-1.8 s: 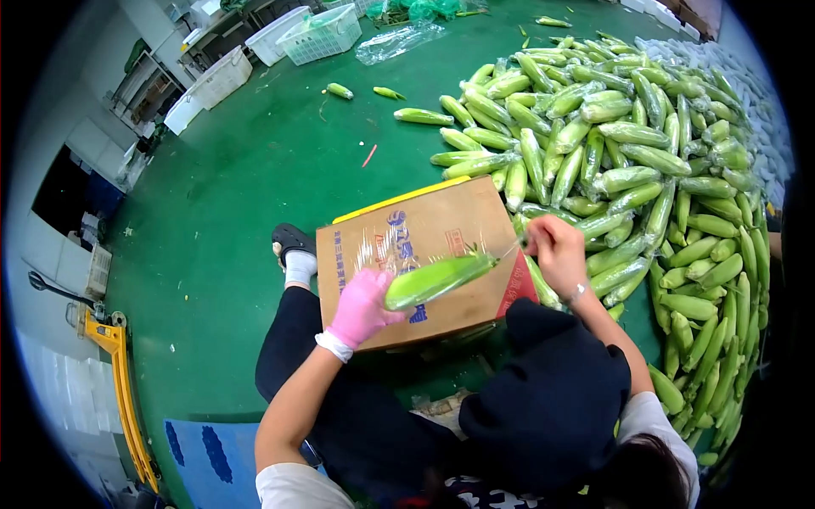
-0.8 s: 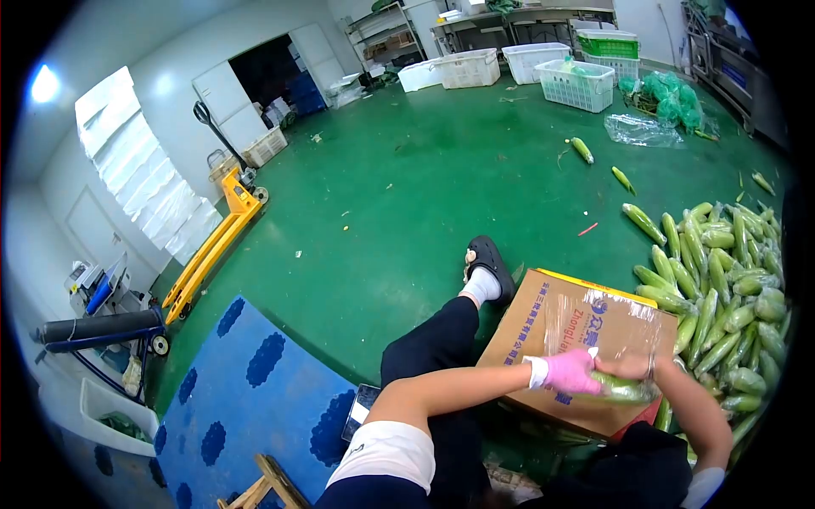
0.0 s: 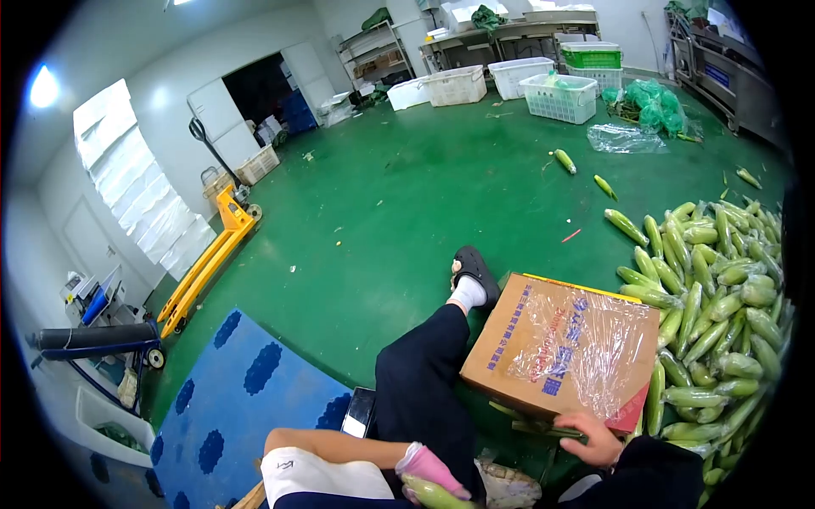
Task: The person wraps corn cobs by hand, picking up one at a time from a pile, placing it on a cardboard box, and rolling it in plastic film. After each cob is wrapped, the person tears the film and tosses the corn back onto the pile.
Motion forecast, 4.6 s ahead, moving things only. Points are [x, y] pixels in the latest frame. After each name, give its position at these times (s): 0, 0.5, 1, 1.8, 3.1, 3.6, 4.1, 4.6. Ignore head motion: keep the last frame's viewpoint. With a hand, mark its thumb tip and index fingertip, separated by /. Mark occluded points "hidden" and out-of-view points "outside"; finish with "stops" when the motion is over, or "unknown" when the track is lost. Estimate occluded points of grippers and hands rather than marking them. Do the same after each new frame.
green corn cob: [436, 494] [582, 406] [699, 357] hidden hidden hidden hidden hidden
green corn cob: hidden hidden hidden hidden [678, 417] [653, 362] [551, 377] [583, 366]
left hand: [469, 496]/[457, 507] [570, 382]/[569, 379] [665, 410]/[669, 386] [492, 395]/[496, 387] outside/[523, 505] [537, 375]/[522, 369] [492, 353]/[494, 360] [558, 384]/[565, 346]
right hand: [564, 442]/[560, 422] [611, 403]/[599, 415] [703, 381]/[684, 382] outside [668, 440]/[673, 435] [648, 396]/[668, 361] [567, 396]/[565, 364] [609, 401]/[617, 388]

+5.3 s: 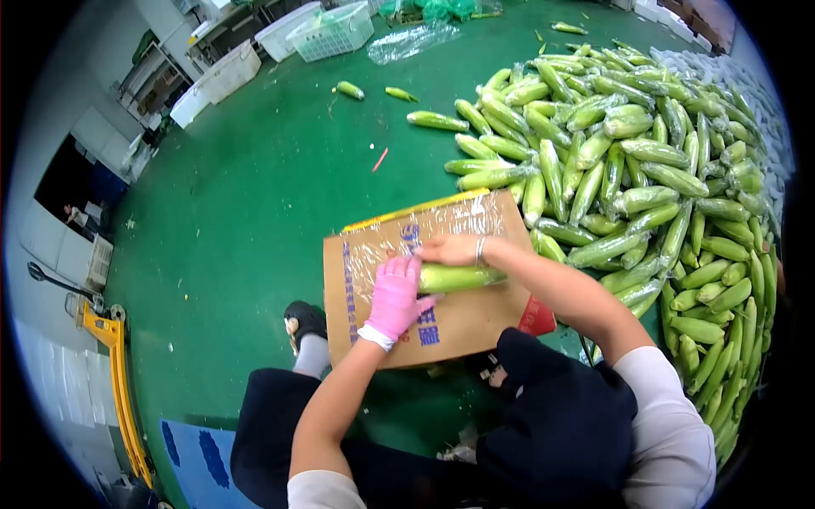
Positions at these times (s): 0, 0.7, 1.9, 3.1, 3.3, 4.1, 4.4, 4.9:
green corn cob: [452, 277] [480, 440] hidden hidden hidden hidden hidden hidden
left hand: [439, 299]/[419, 258] [462, 428]/[473, 448] [344, 228]/[345, 240] unknown
right hand: [422, 258]/[428, 257] [456, 331]/[437, 303] [612, 377]/[609, 377] unknown

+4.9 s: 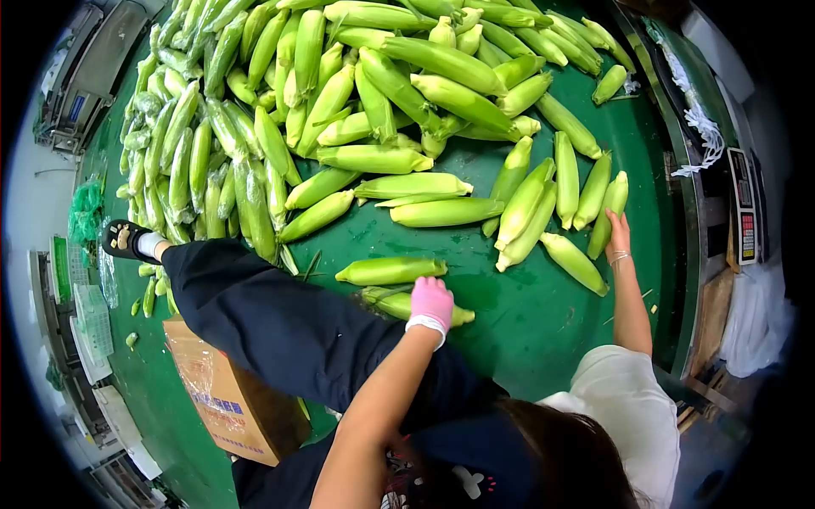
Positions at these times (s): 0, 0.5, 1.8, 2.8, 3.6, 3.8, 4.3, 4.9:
green corn cob: hidden hidden [403, 213] [216, 420] [220, 420] [216, 409] [217, 403] [208, 399]
green corn cob: [609, 214] [493, 194] hidden hidden hidden hidden hidden hidden
left hand: [440, 309]/[441, 298] [188, 301]/[167, 289] [308, 328]/[317, 314] [232, 460]/[236, 464] [216, 440]/[218, 437] [224, 423]/[206, 421] [237, 423]/[218, 420] [223, 410]/[205, 416]
right hand: [607, 209]/[608, 204] [481, 202]/[490, 184] [396, 187]/[407, 172] [221, 407]/[204, 415] [230, 412]/[219, 407] [225, 411]/[212, 399] [177, 338]/[178, 337] [197, 400]/[202, 396]

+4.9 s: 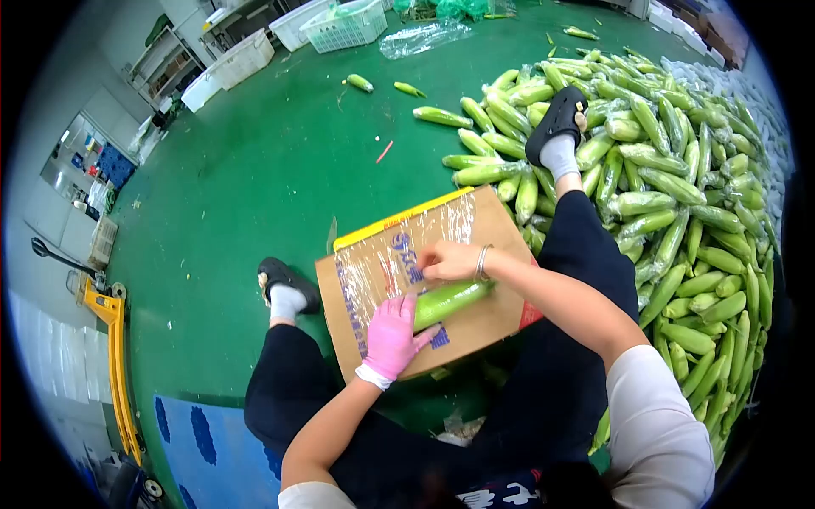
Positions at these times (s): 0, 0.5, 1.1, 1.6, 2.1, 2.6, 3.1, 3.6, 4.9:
green corn cob: [446, 303] [498, 394] [560, 309] hidden hidden hidden hidden hidden hidden
green corn cob: hidden hidden hidden hidden [478, 384] [425, 292] [420, 293] [444, 358] [504, 437]
left hand: [435, 326]/[410, 295] [485, 398]/[497, 424] [560, 314]/[550, 287] [366, 319]/[362, 311] [390, 355]/[363, 353] [353, 358]/[362, 365] [412, 326]/[387, 291] [431, 383]/[419, 345] [483, 457]/[481, 457]
right hand: [427, 274]/[425, 273] [444, 346]/[421, 319] [563, 371]/[563, 364] [484, 357]/[486, 343] [484, 392]/[478, 368] [444, 278]/[449, 271] [454, 295]/[459, 286] [481, 317]/[477, 309] [496, 382]/[488, 388]

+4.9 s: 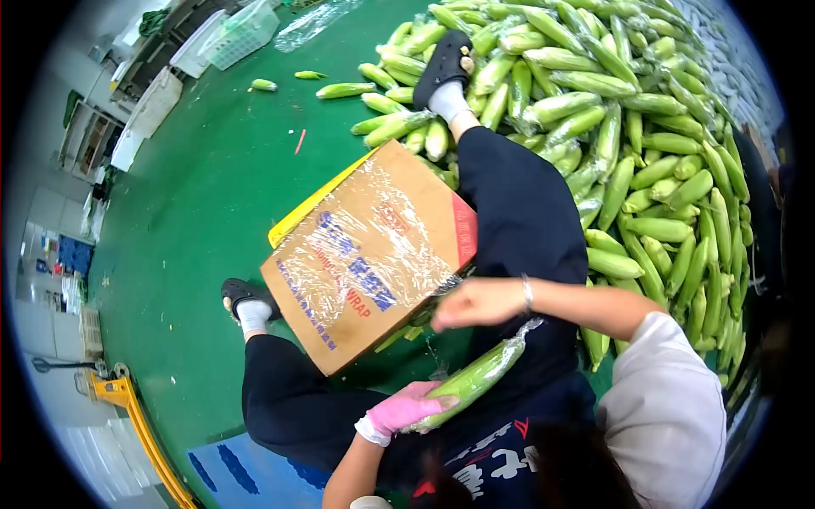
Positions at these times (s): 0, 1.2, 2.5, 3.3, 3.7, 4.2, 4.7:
green corn cob: [471, 380] [621, 56] hidden hidden hidden hidden hidden
green corn cob: hidden hidden [348, 301] [355, 284] [390, 295] [376, 265] [438, 325]
left hand: [460, 406]/[465, 406] [492, 243]/[487, 233] [262, 339]/[271, 351] [359, 301]/[330, 277] [391, 328]/[363, 303] [379, 288]/[347, 268] [428, 333]/[449, 344]
right hand: [443, 327]/[442, 334] [635, 156]/[626, 161] [375, 311]/[342, 286] [375, 295]/[360, 268] [442, 210]/[440, 213] [351, 227]/[354, 219] [381, 300]/[362, 282]

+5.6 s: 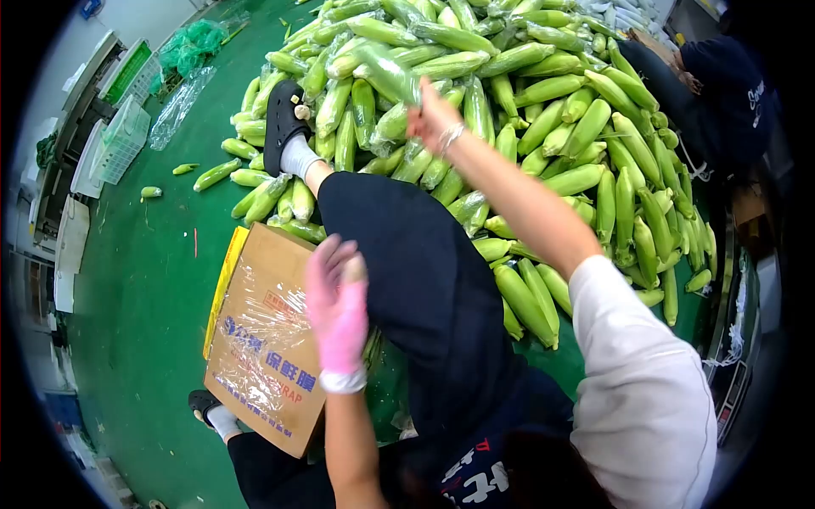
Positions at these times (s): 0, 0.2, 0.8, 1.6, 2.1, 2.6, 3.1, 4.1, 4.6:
green corn cob: [387, 73] [446, 40] stops
green corn cob: hidden hidden [489, 224] [253, 367] [291, 366] [265, 357] [348, 402] [474, 413] [446, 387]
left hand: [357, 268]/[339, 248] [279, 373]/[273, 363] [279, 413]/[269, 424] [255, 382]/[238, 374] [306, 395]/[275, 387] [276, 375]/[242, 371] [335, 409]/[373, 413] [456, 450]/[466, 449] [413, 368]/[398, 341]
right hand: [423, 82]/[408, 104] [448, 148]/[449, 145] [486, 234]/[484, 213] [274, 370]/[252, 362] [278, 296]/[275, 295] [239, 364]/[246, 350] [292, 389]/[276, 381] [324, 374]/[318, 373] [473, 401]/[467, 413]

